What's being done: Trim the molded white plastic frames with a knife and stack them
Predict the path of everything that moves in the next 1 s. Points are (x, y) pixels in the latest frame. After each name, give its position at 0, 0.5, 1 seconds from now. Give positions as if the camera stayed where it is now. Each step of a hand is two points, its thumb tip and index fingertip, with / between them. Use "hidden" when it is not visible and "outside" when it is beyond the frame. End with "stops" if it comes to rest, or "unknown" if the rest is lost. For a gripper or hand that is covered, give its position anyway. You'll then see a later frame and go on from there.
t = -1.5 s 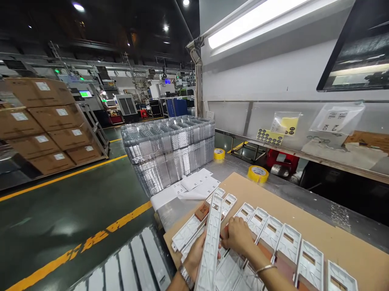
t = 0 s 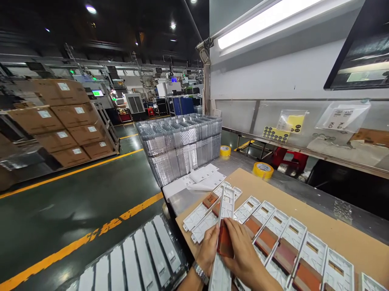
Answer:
white ribbed plastic frame: (223, 247) (232, 255) (193, 270)
reddish-brown taped weight block: (226, 238) (232, 262) (192, 259)
left hand: (218, 226)/(224, 224) (231, 269)/(235, 248) (191, 252)/(195, 246)
right hand: (227, 249)/(224, 221) (234, 242)/(242, 221) (207, 241)/(211, 241)

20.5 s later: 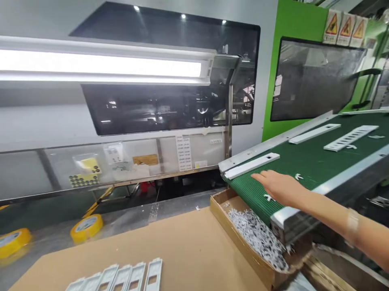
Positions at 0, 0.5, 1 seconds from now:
long white plastic frame: (252, 165) (235, 165) outside
right hand: (266, 187)/(258, 183) (218, 173)/(218, 169) (167, 260)/(167, 242)

